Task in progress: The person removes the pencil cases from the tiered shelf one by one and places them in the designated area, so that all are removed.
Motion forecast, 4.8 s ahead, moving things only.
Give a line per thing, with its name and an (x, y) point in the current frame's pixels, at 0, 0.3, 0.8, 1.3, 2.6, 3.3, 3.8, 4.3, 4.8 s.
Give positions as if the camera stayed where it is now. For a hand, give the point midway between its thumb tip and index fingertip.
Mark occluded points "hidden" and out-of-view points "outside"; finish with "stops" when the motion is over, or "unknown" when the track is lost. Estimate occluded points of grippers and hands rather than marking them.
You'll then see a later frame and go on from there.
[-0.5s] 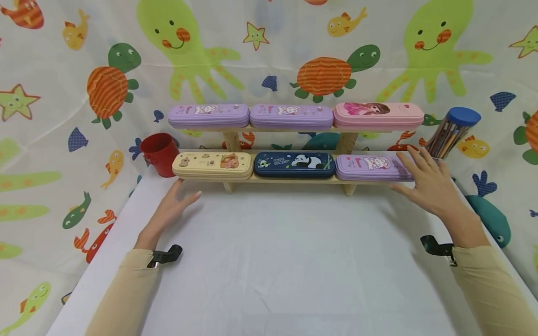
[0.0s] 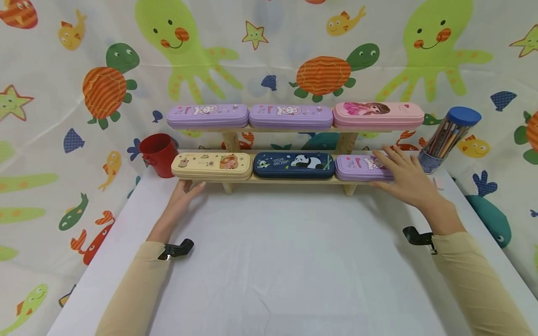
purple bunny pencil case: (378, 167) (378, 167) (379, 167) (383, 174) (473, 212) (481, 233) (480, 233) (486, 234) (486, 234)
right hand: (368, 167) (360, 168) (363, 168) (370, 173) (460, 199) (470, 221) (468, 220) unknown

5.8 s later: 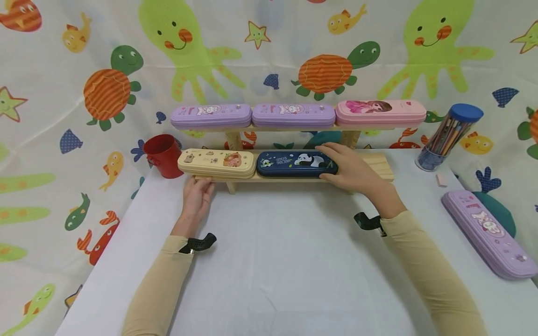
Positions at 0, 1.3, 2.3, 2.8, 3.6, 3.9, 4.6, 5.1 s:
navy panda pencil case: (298, 162) (326, 171) (398, 188) (431, 197) (457, 233) stops
right hand: (314, 162) (324, 175) (395, 191) (430, 200) (451, 233) (451, 233) (406, 204) (365, 188)

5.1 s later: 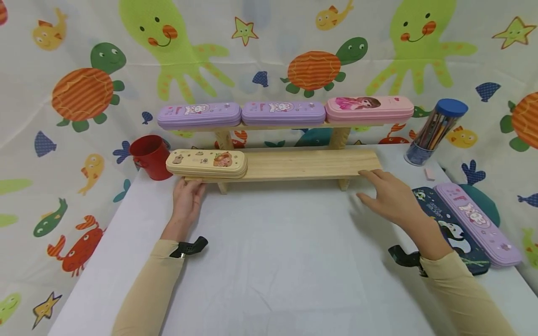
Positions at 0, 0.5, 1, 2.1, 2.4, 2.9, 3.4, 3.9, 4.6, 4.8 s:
cream cartoon pencil case: (207, 162) (207, 162) (207, 162) (207, 163) (208, 162) (219, 164) (237, 167) (262, 166) (302, 167) (316, 171)
right hand: (356, 184) (310, 179) (270, 171) (208, 165) (209, 166) (217, 167) (237, 169) (261, 171) (304, 176) (318, 180)

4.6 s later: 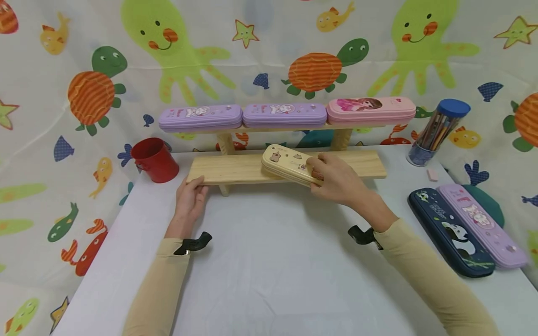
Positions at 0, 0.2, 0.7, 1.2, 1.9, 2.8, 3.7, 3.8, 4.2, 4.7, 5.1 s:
cream cartoon pencil case: (303, 169) (318, 173) (350, 183) (380, 195) (406, 215) (410, 230) (415, 231) stops
right hand: (306, 177) (320, 182) (353, 193) (384, 206) (407, 227) (404, 239) (389, 171) (389, 161) (378, 124) (363, 109) (360, 110)

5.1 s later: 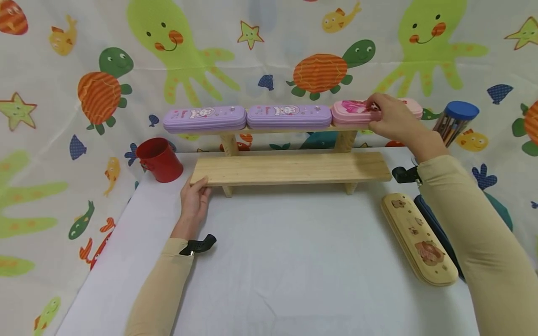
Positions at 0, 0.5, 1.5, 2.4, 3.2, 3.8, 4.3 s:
pink princess pencil case: (377, 112) (379, 113) (378, 151) (365, 197) (361, 230) (376, 236) (383, 236)
right hand: (365, 111) (366, 113) (360, 153) (349, 194) (345, 223) (358, 222) (365, 221)

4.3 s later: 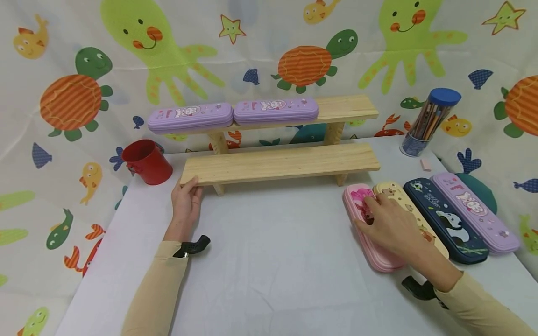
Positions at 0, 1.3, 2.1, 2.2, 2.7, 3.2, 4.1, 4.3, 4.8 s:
purple bunny pencil case: (276, 110) (276, 110) (276, 110) (276, 110) (276, 111) (276, 110) (282, 117) (285, 119) (293, 145)
right hand: (356, 212) (339, 173) (304, 116) (299, 113) (277, 111) (261, 112) (268, 120) (270, 123) (274, 142)

